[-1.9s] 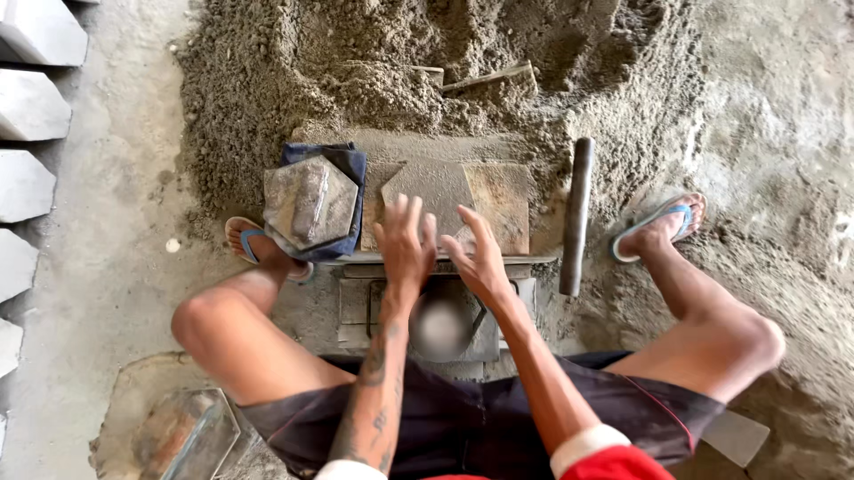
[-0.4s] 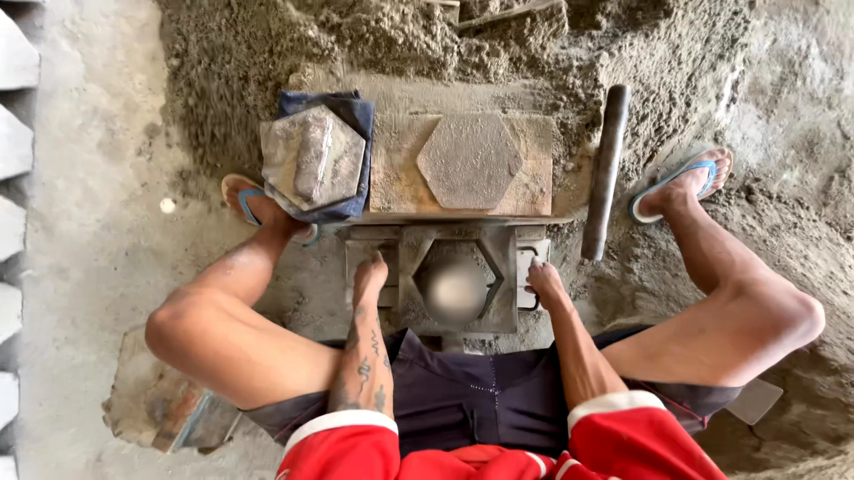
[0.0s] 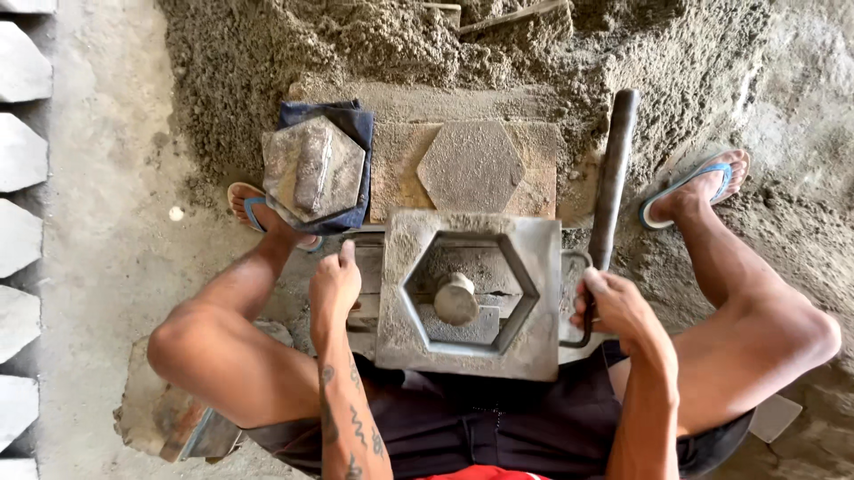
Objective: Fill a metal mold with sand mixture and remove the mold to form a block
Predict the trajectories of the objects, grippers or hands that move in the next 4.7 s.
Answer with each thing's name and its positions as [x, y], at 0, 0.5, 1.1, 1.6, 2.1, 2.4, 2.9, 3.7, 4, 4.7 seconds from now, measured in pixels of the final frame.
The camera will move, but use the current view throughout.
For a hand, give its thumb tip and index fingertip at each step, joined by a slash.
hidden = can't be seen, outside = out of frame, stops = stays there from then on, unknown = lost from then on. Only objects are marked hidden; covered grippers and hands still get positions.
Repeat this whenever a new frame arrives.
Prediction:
square metal mold with hexagonal cavity: [468, 293] [477, 165] stops
pale wooden scraper board: [435, 13] [435, 13] [435, 13] [435, 13] [435, 13] [435, 13] [435, 13] [420, 26] outside outside
darker wooden scraper board: [515, 17] [515, 17] [515, 17] [515, 17] [515, 17] [515, 17] [515, 17] [503, 35] outside outside
left hand: [346, 243]/[350, 270] [357, 127]/[360, 153] [468, 109]/[436, 53] [493, 159]/[469, 111] [393, 188]/[373, 143] [446, 190]/[415, 148] [484, 161]/[460, 125] [394, 25]/[389, 13] outside [374, 9]/[362, 9]
right hand: [582, 271]/[571, 295] [593, 140]/[577, 163] [511, 95]/[545, 46] [489, 160]/[511, 121] [416, 212]/[420, 148] [446, 119]/[460, 69] [486, 180]/[503, 142] [520, 42]/[518, 27] [567, 3]/outside [600, 40]/[596, 16]

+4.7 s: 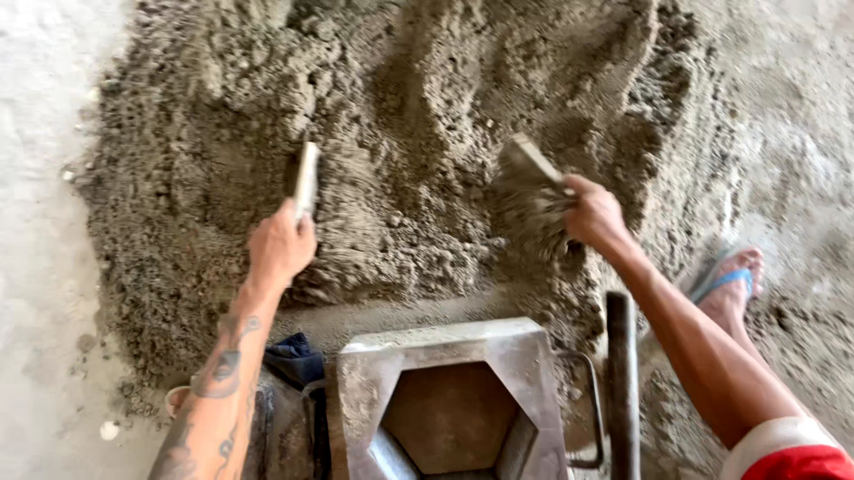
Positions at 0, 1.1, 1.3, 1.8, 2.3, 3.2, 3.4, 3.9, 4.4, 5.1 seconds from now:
pale wooden scraper board: [306, 191] [361, 198] [349, 189] [402, 370] [371, 437] [343, 425] [342, 424] [374, 378] [362, 436] [356, 405]
darker wooden scraper board: [540, 167] hidden hidden [564, 314] [453, 362] [397, 287] [416, 298] [506, 317] [467, 415] [480, 253]
left hand: [307, 218]/[296, 213] [368, 226]/[363, 221] [345, 221]/[349, 219] [399, 398]/[384, 366] outside/[387, 450] [365, 465]/[361, 461] [360, 460]/[355, 454] [392, 417]/[370, 391] [390, 470]/[361, 439] [370, 439]/[352, 412]
right hand: [570, 208]/[560, 179] [470, 220]/[462, 211] [495, 221]/[484, 201] [552, 374]/[565, 332] [509, 389]/[486, 364] [452, 284]/[430, 294] [473, 294]/[447, 304] [541, 375]/[531, 351] [538, 425]/[486, 412] [465, 238]/[456, 232]

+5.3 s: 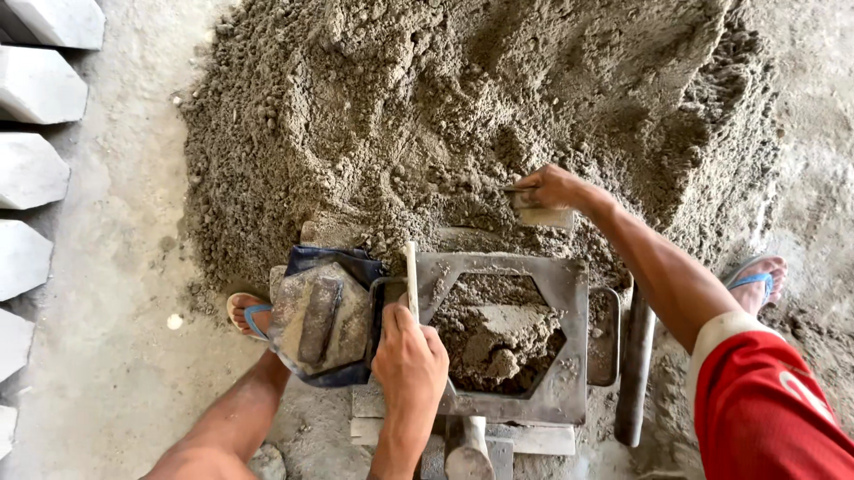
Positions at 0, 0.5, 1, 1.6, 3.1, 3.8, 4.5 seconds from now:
pale wooden scraper board: [412, 291] [409, 283] [466, 316] [419, 276] [489, 301] [466, 286] [417, 300]
darker wooden scraper board: [527, 209] [547, 209] [524, 246] [677, 267] [531, 252] [537, 316] [548, 278]
left hand: [418, 325]/[406, 307] [417, 328]/[414, 313] [459, 369]/[479, 313] [421, 315]/[411, 294] [464, 347]/[462, 315] [474, 326]/[460, 300] [425, 341]/[415, 319]
right hand: [521, 197]/[508, 195] [555, 207]/[544, 193] [564, 291]/[554, 285] [681, 269]/[667, 243] [570, 321]/[558, 284] [564, 383]/[549, 362] [588, 300]/[573, 297]

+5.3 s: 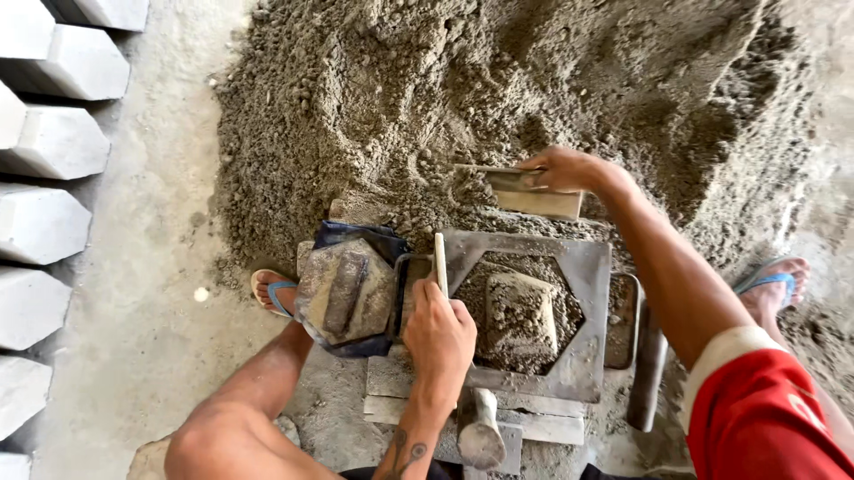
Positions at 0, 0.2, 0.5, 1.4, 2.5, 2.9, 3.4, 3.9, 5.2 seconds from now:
pale wooden scraper board: [440, 272] [441, 266] [509, 284] [509, 295] [452, 216] [473, 149] [447, 175] stops
darker wooden scraper board: [523, 191] [556, 207] [550, 242] [537, 278] [533, 268] [587, 187] [537, 176] [560, 173] [560, 173]
left hand: [448, 298]/[444, 294] [449, 302]/[443, 290] [486, 310]/[486, 285] [498, 320]/[486, 283] [449, 244]/[443, 219] [456, 176]/[459, 155] [460, 184]/[470, 162] [582, 251]/[594, 208] outside
right hand: [531, 185]/[514, 176] [569, 213]/[550, 198] [576, 292]/[574, 284] [572, 339]/[563, 319] [565, 301]/[565, 301] [640, 203]/[635, 216] [563, 183]/[555, 172] [645, 256]/[567, 229] outside

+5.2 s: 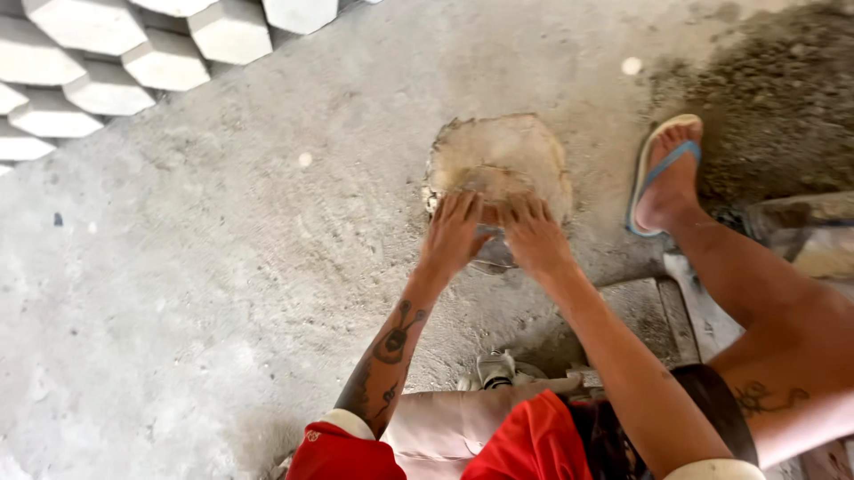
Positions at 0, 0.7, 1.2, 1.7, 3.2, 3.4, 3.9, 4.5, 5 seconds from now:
hexagonal press plate with rusty handle: [490, 217] [841, 352] outside outside outside stops
left hand: [494, 230]/[481, 194] [828, 373]/outside outside outside outside outside outside outside outside
right hand: [497, 232]/[495, 197] outside outside outside outside outside outside outside outside

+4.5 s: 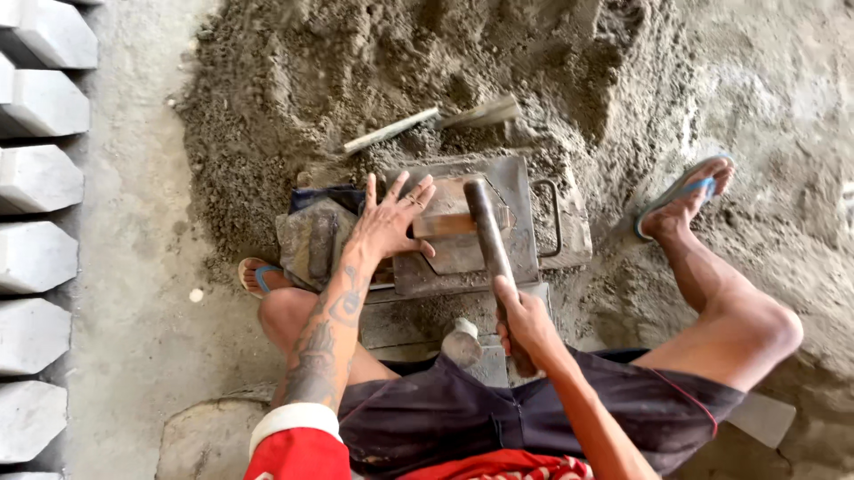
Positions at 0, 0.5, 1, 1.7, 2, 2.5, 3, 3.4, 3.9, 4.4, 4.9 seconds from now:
hexagonal press plate with rusty handle: [456, 224] [456, 224] [456, 224] [456, 224] [456, 224] [456, 216] [219, 370] [238, 478] [239, 473] [239, 473] hidden
dark metal rod: [499, 276] [513, 326] [481, 268] [537, 250] [543, 242] stops
left hand: [438, 263]/[435, 191] [436, 260]/[433, 187] [439, 263]/[435, 189] [471, 246]/[448, 191] [468, 241]/[449, 193] [451, 232]/[442, 210] [242, 383]/[204, 371] outside outside/[196, 472] [496, 318]/[481, 267] [808, 448]/[828, 418]
right hand: [499, 283]/[500, 324] [513, 331]/[531, 380] [484, 272]/[482, 309] [540, 256]/[533, 282] [506, 228]/[521, 204] [469, 225]/[465, 207] [249, 363]/[226, 352] [252, 460]/[239, 457] [215, 476]/[202, 458] [493, 287]/[469, 266] [817, 415]/[793, 384]

